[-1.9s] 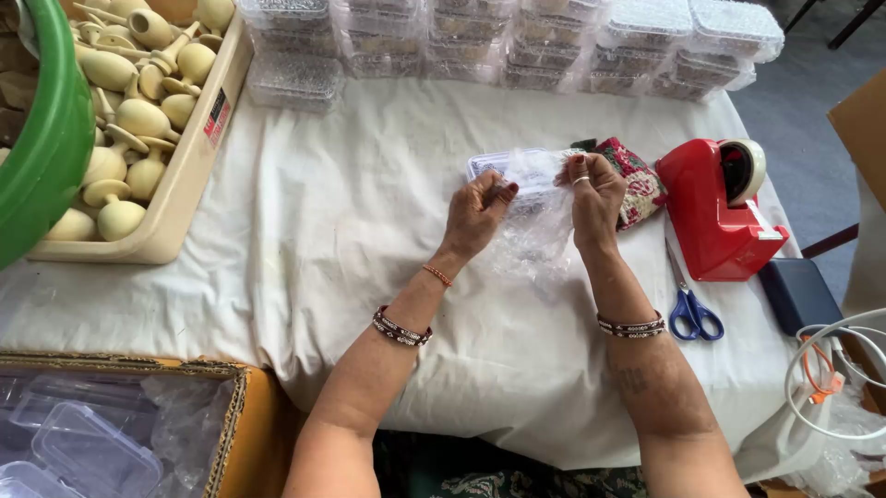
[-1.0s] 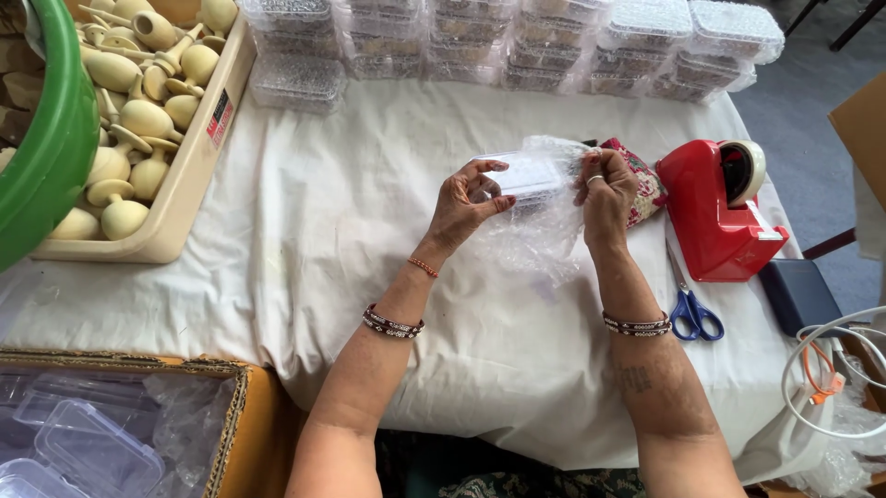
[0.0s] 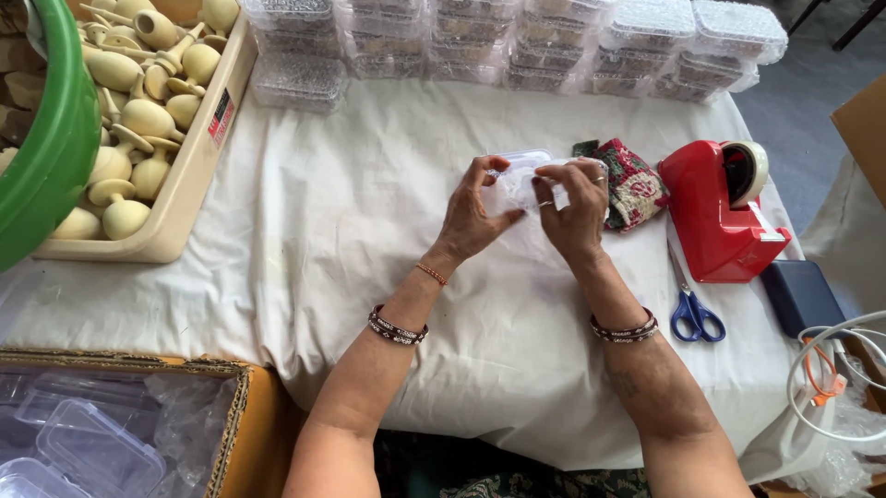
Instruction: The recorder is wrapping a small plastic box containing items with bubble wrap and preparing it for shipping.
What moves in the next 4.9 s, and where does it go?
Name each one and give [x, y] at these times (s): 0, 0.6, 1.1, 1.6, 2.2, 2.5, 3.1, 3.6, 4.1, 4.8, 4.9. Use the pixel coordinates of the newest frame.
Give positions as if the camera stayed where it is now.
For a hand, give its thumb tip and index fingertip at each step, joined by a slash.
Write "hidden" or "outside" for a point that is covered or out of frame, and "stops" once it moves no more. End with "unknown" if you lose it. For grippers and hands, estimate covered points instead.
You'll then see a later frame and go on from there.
clear bubble wrap sheet: [530, 208] [526, 219] [535, 221] [542, 210] [548, 222] [556, 216] [527, 223] [531, 218] [523, 221] [544, 206] [545, 204]
left hand: [526, 209]/[506, 166] [504, 203]/[505, 172] [503, 198]/[508, 185] [539, 209]/[524, 196] [552, 234]/[545, 228] [542, 223]/[531, 224] [517, 190]/[506, 181] [515, 186]/[507, 177] [507, 180]/[504, 189] [498, 175]/[499, 189] [506, 179]/[505, 185]
right hand: [538, 180]/[543, 172] [534, 191]/[524, 180] [564, 171]/[563, 180] [568, 166]/[566, 169] [565, 165]/[567, 168] [586, 156]/[591, 165] [537, 183]/[546, 161] [563, 176]/[567, 152] [535, 180]/[533, 177] [604, 150]/[602, 156] [605, 150]/[604, 155]

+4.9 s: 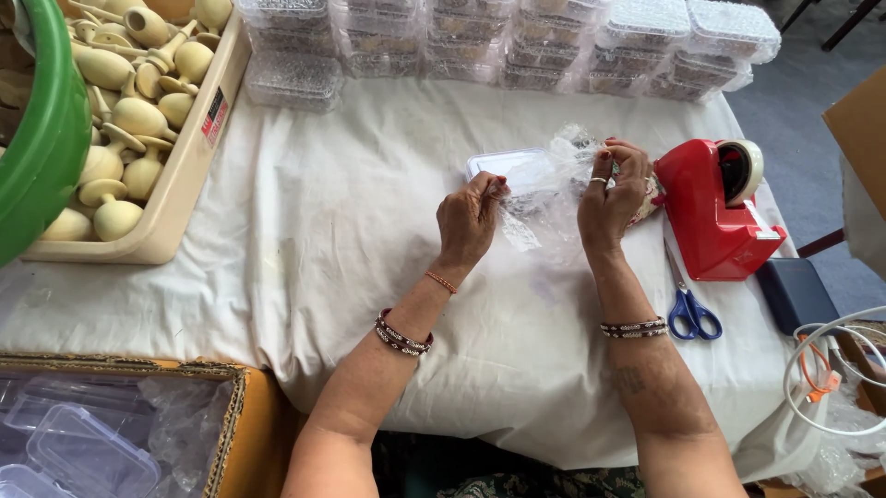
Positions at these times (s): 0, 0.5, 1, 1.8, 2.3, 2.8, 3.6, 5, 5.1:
clear bubble wrap sheet: [543, 205] [526, 224] [528, 221] [536, 216] [528, 220] [537, 214] [547, 167] [528, 201] [530, 202]
left hand: [504, 180]/[503, 186] [507, 190]/[506, 181] [513, 185]/[513, 187] [526, 196]/[515, 167] [516, 189]/[512, 188] [519, 201]/[517, 196] [496, 197]/[508, 155] [503, 202]/[496, 173] [507, 208]/[505, 179]
right hand: [603, 151]/[602, 156] [556, 165]/[583, 130] [550, 185]/[551, 179] [567, 188]/[560, 172] [550, 188]/[544, 181] [542, 181]/[542, 177] [497, 224]/[518, 169] [541, 180]/[552, 181] [545, 178]/[556, 180]

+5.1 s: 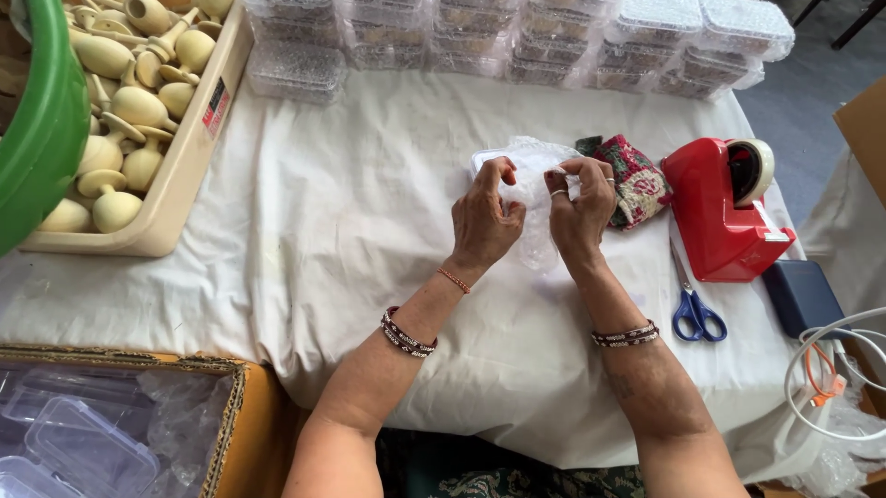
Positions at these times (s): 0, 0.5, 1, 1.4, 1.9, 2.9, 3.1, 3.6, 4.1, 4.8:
clear bubble wrap sheet: [534, 196] [532, 197] [525, 198] [549, 210] [537, 188] [533, 203] [538, 202] [521, 197] [524, 197] [533, 206]
left hand: [511, 202]/[510, 172] [540, 194]/[506, 166] [516, 189]/[499, 187] [531, 199]/[521, 207] [504, 172]/[501, 173] [507, 171]/[490, 168] [526, 198]/[518, 173] [486, 154]/[485, 161] [491, 154]/[467, 181] [526, 199]/[513, 199]
right hand: [550, 172]/[562, 174] [556, 175]/[552, 164] [532, 181]/[536, 179] [572, 157]/[572, 162] [593, 155]/[600, 156] [584, 162]/[582, 164] [576, 162]/[579, 177] [552, 170]/[553, 171] [561, 167]/[555, 175] [570, 161]/[567, 156]

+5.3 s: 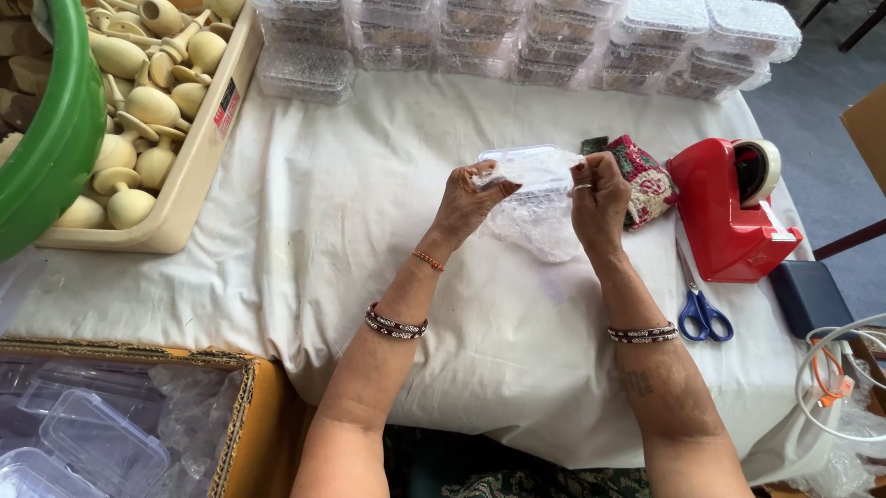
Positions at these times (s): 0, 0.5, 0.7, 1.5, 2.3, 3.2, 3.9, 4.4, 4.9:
clear bubble wrap sheet: [534, 205] [477, 160] [476, 165] [492, 179] [484, 179] [474, 163] [495, 181] [487, 176] [476, 189]
left hand: [518, 186]/[504, 166] [424, 131]/[435, 137] [405, 131]/[407, 136] [519, 205]/[514, 155] [521, 189]/[506, 172] [411, 137]/[418, 133] [462, 149]/[451, 133] [517, 182]/[508, 177] [478, 153]/[475, 172]
right hand: [576, 159]/[578, 174] [556, 179]/[578, 144] [571, 165]/[579, 151] [560, 166]/[568, 167] [538, 192]/[530, 170] [552, 166]/[575, 163] [548, 174]/[556, 176] [530, 185]/[537, 191] [494, 216]/[497, 215]

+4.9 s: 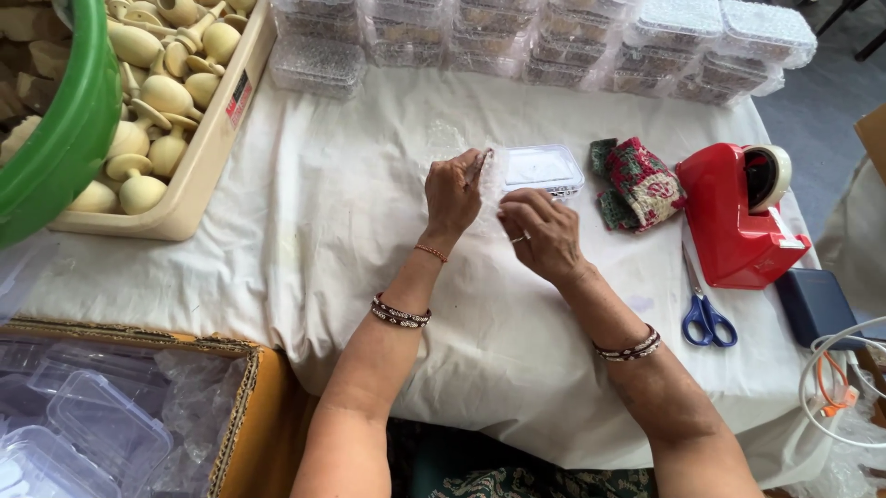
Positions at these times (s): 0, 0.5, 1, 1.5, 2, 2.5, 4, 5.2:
clear bubble wrap sheet: [482, 187] [499, 190] [536, 172] [496, 188] [505, 202] stops
left hand: [484, 151]/[480, 170] [480, 144]/[489, 158] [517, 183]/[495, 132] [423, 136]/[407, 123] [509, 192]/[486, 153] [516, 240]/[511, 162] [520, 234]/[529, 179] [516, 207]/[472, 156]
right hand: [499, 213]/[503, 213] [538, 182]/[542, 188] [595, 156]/[584, 169] [603, 154]/[595, 163] [559, 173]/[579, 137] [536, 186]/[550, 171] [557, 175]/[563, 175] [574, 169]/[586, 142]

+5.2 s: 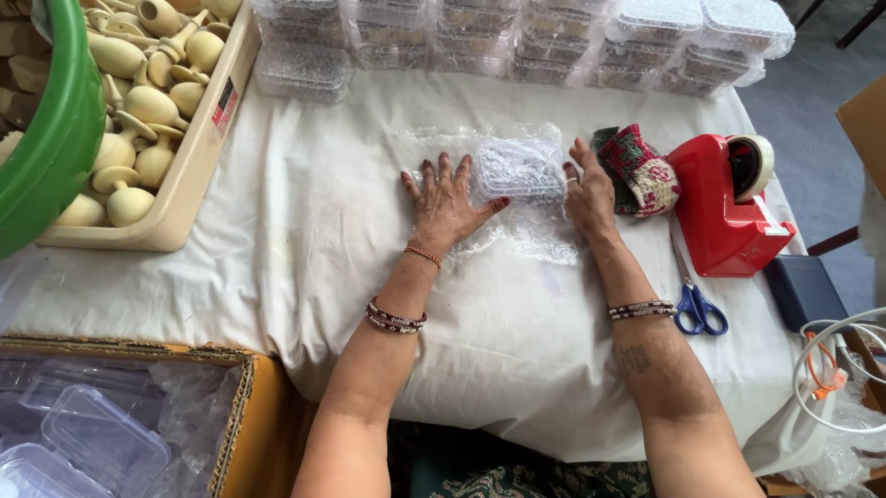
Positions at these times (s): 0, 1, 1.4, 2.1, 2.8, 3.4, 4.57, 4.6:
clear bubble wrap sheet: [498, 198] [485, 175] [494, 191] [511, 193] [516, 192] [506, 192] [495, 189] [496, 189]
small clear lidded plastic box with items: [521, 169] [615, 130] [543, 154] [576, 152] [584, 143] [575, 154] stops
left hand: [510, 203]/[466, 154] [493, 183]/[458, 145] [545, 259]/[542, 215] [453, 173]/[452, 156] [535, 255]/[524, 198] [455, 180]/[438, 191] [518, 143]/[519, 129] [521, 144]/[523, 121]
right hand: [567, 165]/[579, 137] [638, 149]/[660, 134] [584, 157]/[590, 144] [618, 157]/[623, 150] [628, 155]/[635, 144] [617, 155]/[622, 151] stops

